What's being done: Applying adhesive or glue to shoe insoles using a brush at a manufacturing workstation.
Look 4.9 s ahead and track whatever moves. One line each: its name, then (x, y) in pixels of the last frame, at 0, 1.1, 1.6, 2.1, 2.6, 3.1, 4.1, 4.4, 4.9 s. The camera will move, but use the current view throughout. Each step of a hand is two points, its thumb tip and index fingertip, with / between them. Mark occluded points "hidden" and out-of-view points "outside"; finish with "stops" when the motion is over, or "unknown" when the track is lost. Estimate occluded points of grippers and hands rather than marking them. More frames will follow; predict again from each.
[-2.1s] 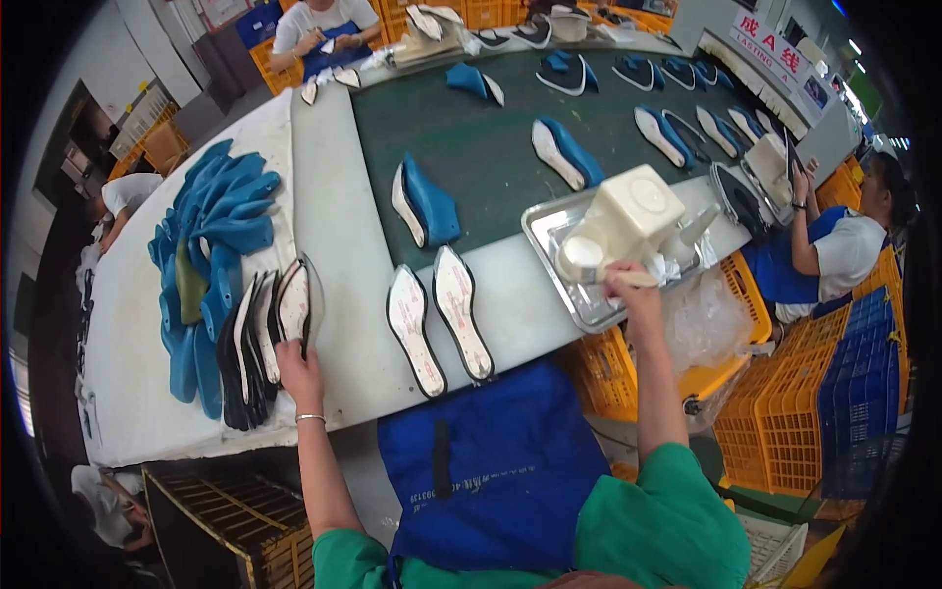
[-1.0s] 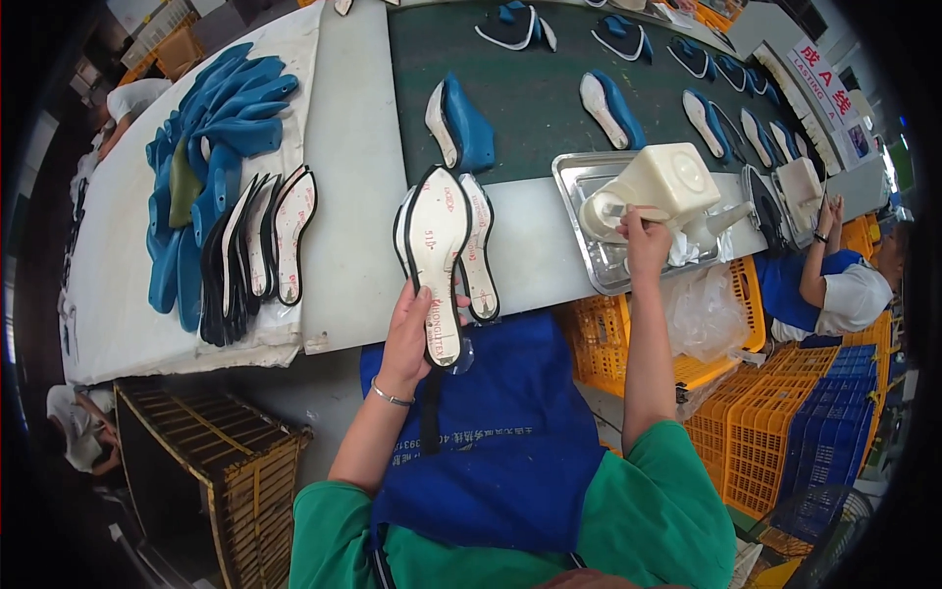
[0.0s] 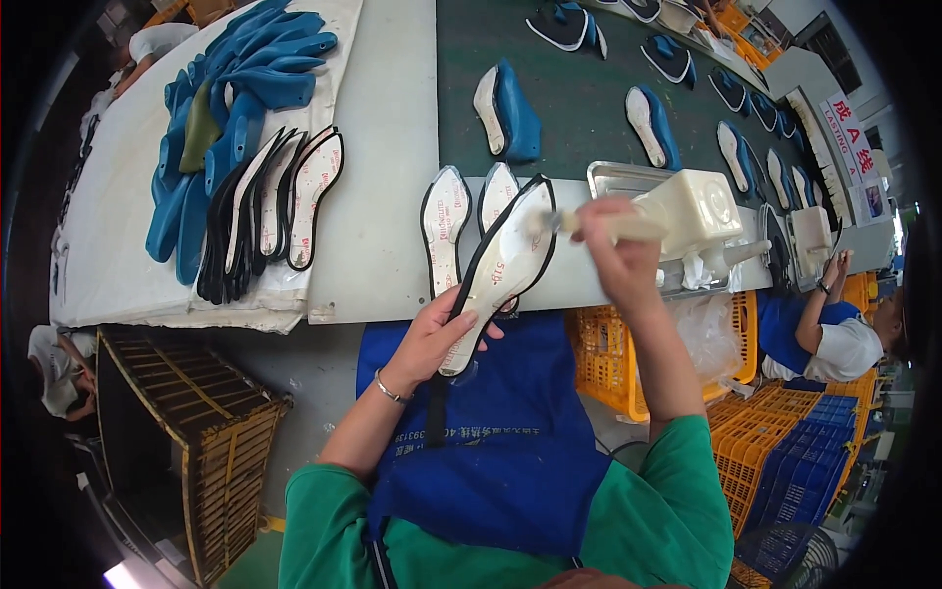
wooden-handled glue brush: (596, 224) (592, 209) (576, 239) (563, 241) (536, 227) (539, 205) (559, 156) (582, 194) (607, 250)
white black-edged insole: (503, 269) (494, 266) (492, 259) (478, 265) (481, 269) (482, 268) (481, 268) (387, 247) (391, 232)
left hand: (474, 314)/(489, 287) (459, 318)/(477, 289) (469, 307)/(485, 277) (464, 293)/(480, 264) (469, 294)/(481, 268) (453, 291)/(479, 270) (445, 316)/(466, 288) (368, 270)/(386, 257) (340, 219)/(311, 200)
right hand: (580, 224)/(579, 222) (577, 208)/(578, 208) (570, 233)/(569, 239) (547, 238)/(551, 241) (514, 226)/(516, 223) (514, 201)/(520, 204) (556, 143)/(555, 152) (576, 182)/(573, 190) (595, 244)/(595, 248)

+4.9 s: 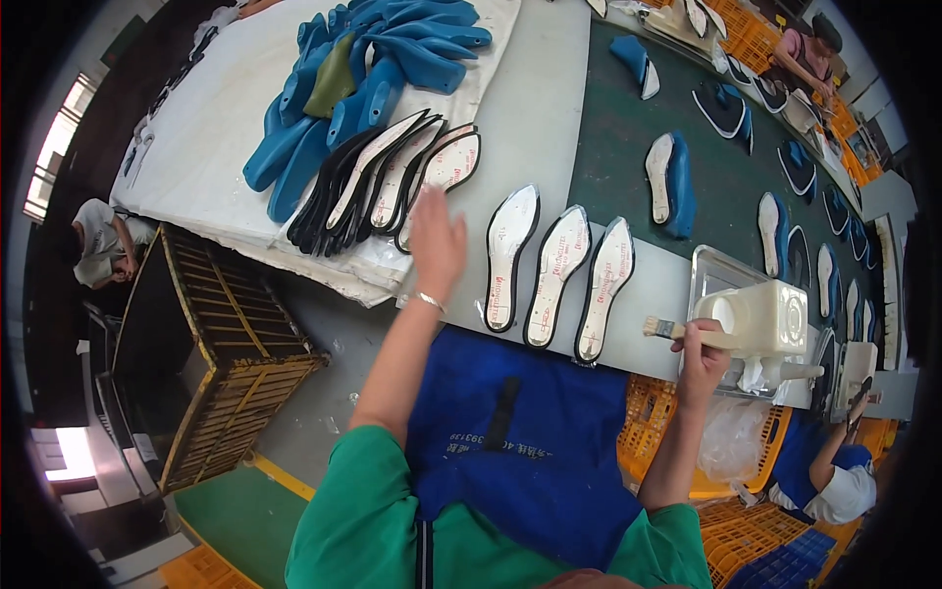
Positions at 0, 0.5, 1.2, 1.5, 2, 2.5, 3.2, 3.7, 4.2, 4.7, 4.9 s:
wooden-handled glue brush: (695, 334) (747, 326) (735, 356) (729, 349) (723, 283) (742, 275) (716, 291) (641, 345) (640, 343) (602, 357) (645, 291)
white black-edged insole: (446, 171) (473, 171) (594, 270) (630, 318) (626, 336) (621, 336) (616, 336) (602, 324) (597, 331) (589, 321) (595, 328)
left hand: (460, 217)/(438, 189) (442, 208)/(429, 193) (540, 270)/(560, 258) (576, 322)/(598, 314) (572, 349)/(588, 342) (562, 357)/(585, 339) (558, 357)/(581, 344) (562, 330)/(580, 319) (563, 327)/(584, 319) (548, 315)/(577, 314) (553, 321)/(581, 317)
right hand: (687, 326)/(685, 329) (747, 320)/(744, 321) (737, 348)/(730, 347) (734, 344)/(726, 336) (715, 277)/(712, 275) (740, 264)/(732, 266) (713, 285)/(708, 286) (635, 339)/(632, 340) (633, 334)/(631, 332) (587, 353)/(598, 352) (632, 283)/(634, 289)

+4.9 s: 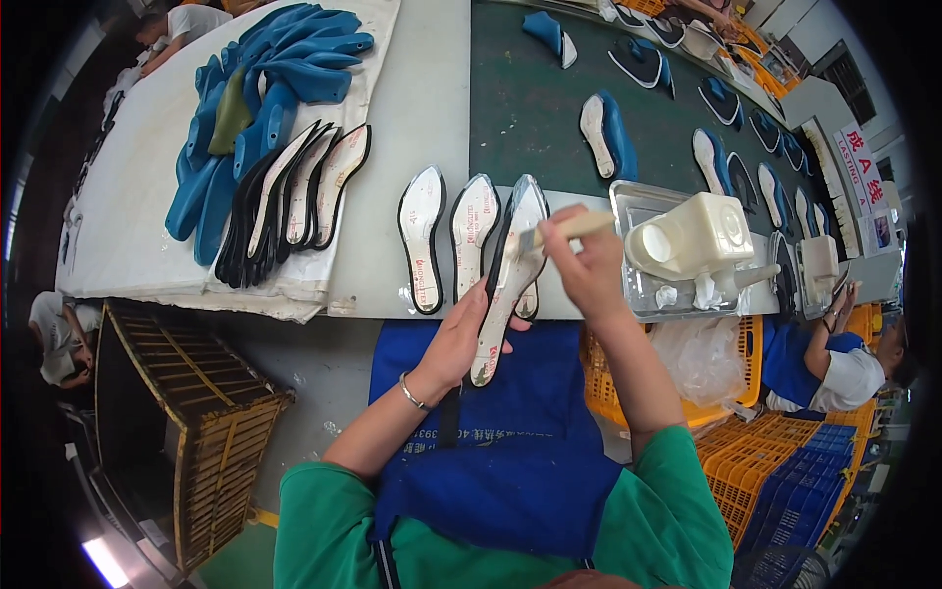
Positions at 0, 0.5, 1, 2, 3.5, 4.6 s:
wooden-handled glue brush: (559, 231) (551, 276) (557, 257) (572, 208) (663, 243) (664, 307)
white black-edged insole: (511, 275) (509, 271) (510, 275) (464, 185) (650, 172) (665, 243)
blue plastic shoe last: (272, 122) (272, 122) (272, 122) (272, 122) (274, 111) (495, 125)
left hand: (476, 285)/(507, 276) (474, 288)/(504, 279) (475, 294)/(502, 292) (437, 219)/(466, 192) (286, 86)/(260, 78) (494, 133)/(490, 102)
right hand: (544, 226)/(549, 232) (532, 277)/(539, 278) (539, 261)/(542, 259) (559, 202)/(550, 211) (644, 239)/(634, 240) (654, 303)/(644, 304)

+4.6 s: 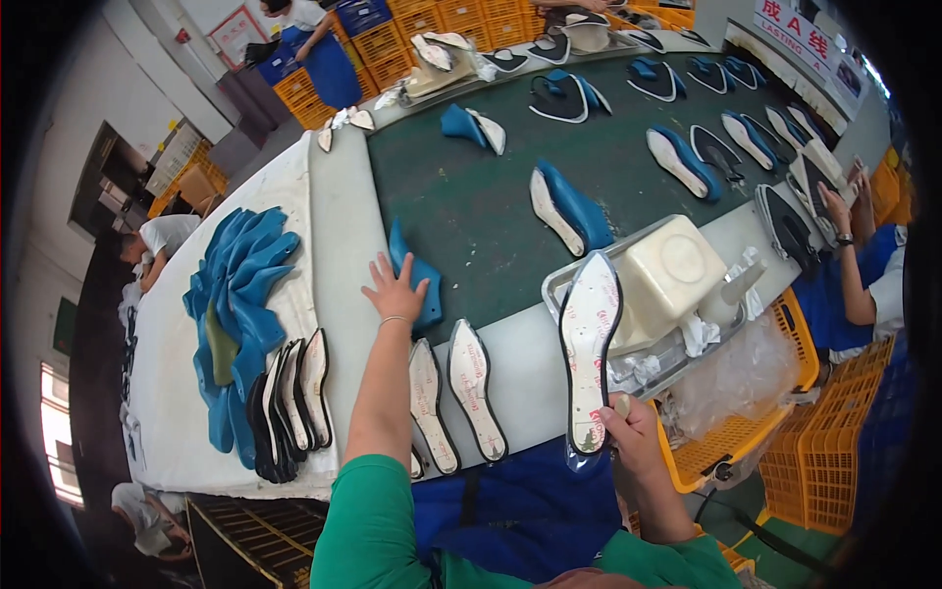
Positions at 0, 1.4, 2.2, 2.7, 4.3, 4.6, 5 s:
wooden-handled glue brush: (620, 406) (508, 316) (430, 291) (436, 278) (641, 322) (653, 354) (499, 429)
white black-edged insole: (589, 348) (470, 280) (405, 269) (425, 268) stops
white black-edged insole: (271, 401) (271, 401) (271, 401) (273, 392) (409, 418) (434, 422) (476, 436)
blue plastic shoe last: (417, 280) (420, 274) (456, 246) stops
left hand: (424, 282)/(407, 254) (391, 257)/(373, 247) (354, 447)/(350, 433) (280, 422)/(262, 416) (383, 439)/(422, 425) (407, 444)/(436, 426) (441, 460)/(472, 450)
right hand: (605, 409)/(595, 414) (493, 330)/(504, 338) (424, 292)/(426, 288) (432, 291)/(440, 303) (638, 318)/(638, 319) (650, 349)/(645, 349) (492, 429)/(488, 422)

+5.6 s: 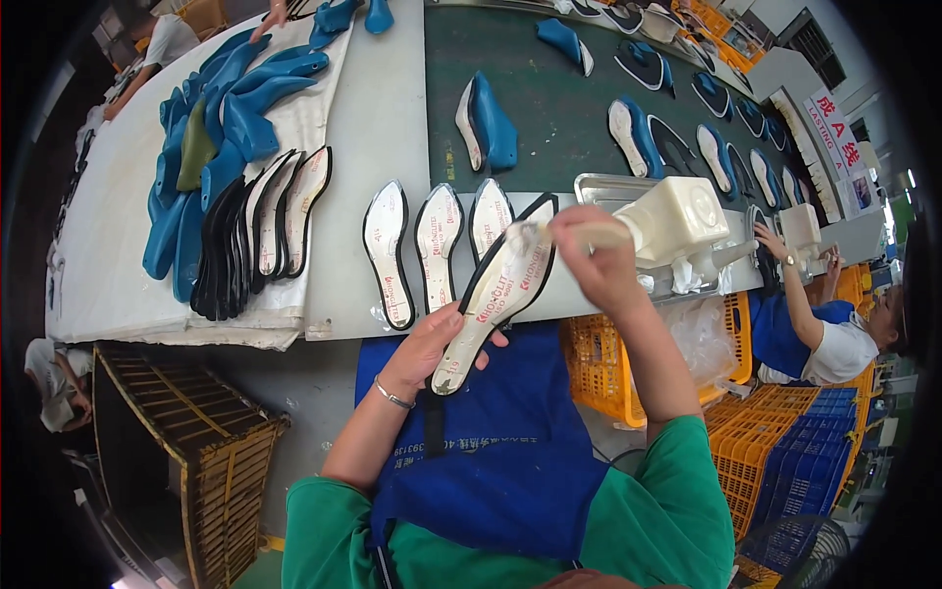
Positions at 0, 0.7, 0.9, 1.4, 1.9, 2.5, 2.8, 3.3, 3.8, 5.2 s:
wooden-handled glue brush: (571, 234) (601, 191) (591, 223) (568, 266) (557, 260) (512, 302) (519, 260) (525, 237) (541, 243) (542, 240)
white black-edged insole: (497, 290) (489, 287) (490, 286) (485, 279) (479, 280) (471, 277) (474, 281) (482, 281) (480, 280) (433, 236)
left hand: (461, 310)/(493, 307) (444, 313)/(482, 306) (445, 311)/(480, 305) (443, 303)/(479, 293) (436, 291)/(476, 287) (438, 286)/(471, 278) (447, 286)/(481, 282) (453, 291)/(485, 284) (445, 294)/(481, 293) (396, 261)/(438, 242)
right hand: (558, 235)/(557, 230) (592, 192)/(589, 193) (582, 220)/(578, 223) (552, 266)/(549, 263) (545, 261)/(545, 256) (497, 301)/(503, 292) (503, 265)/(507, 260) (506, 238)/(512, 238) (522, 240)/(522, 233) (523, 238)/(514, 244)

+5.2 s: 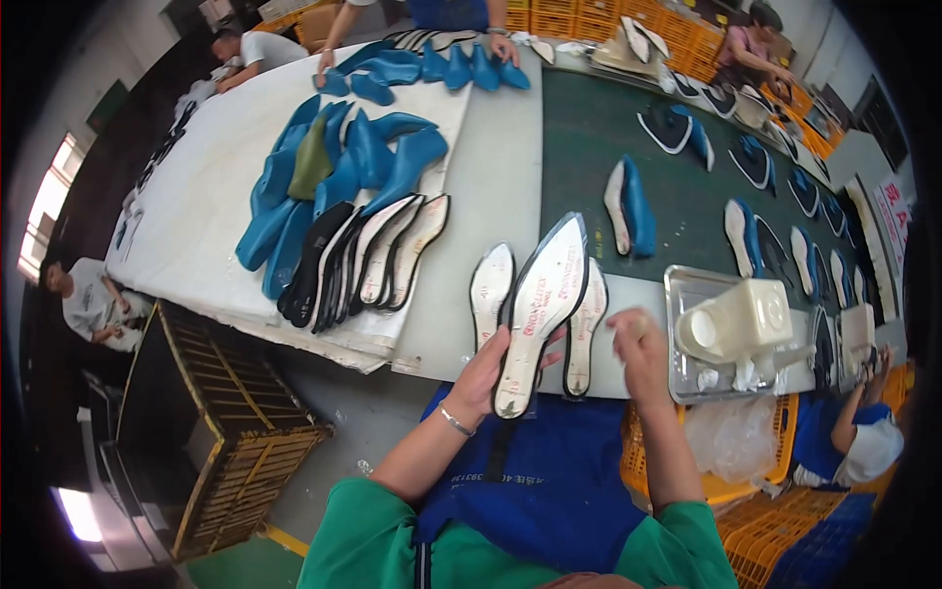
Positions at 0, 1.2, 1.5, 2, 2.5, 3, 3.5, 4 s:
wooden-handled glue brush: (636, 328) (626, 308) (667, 329) (683, 356) (695, 389) (693, 401) (673, 399) (655, 404)
white black-edged insole: (542, 306) (594, 242) (646, 262) (674, 271) (689, 304) (676, 322) (643, 327) (616, 333)
blue plastic shoe last: (408, 166) (408, 166) (432, 149) (489, 169) (488, 175) stops
left hand: (505, 323)/(543, 312) (483, 182)/(457, 147) (438, 129)/(423, 133) (518, 170)/(506, 176) (496, 197)/(469, 170) (498, 196)/(471, 177) (498, 199)/(473, 181) (491, 197)/(465, 178)
right hand: (620, 324)/(611, 327) (598, 305)/(595, 311) (637, 327)/(635, 330) (658, 347)/(655, 343) (673, 380)/(668, 378) (664, 394)/(660, 396) (646, 397)/(640, 400) (629, 404)/(627, 409)

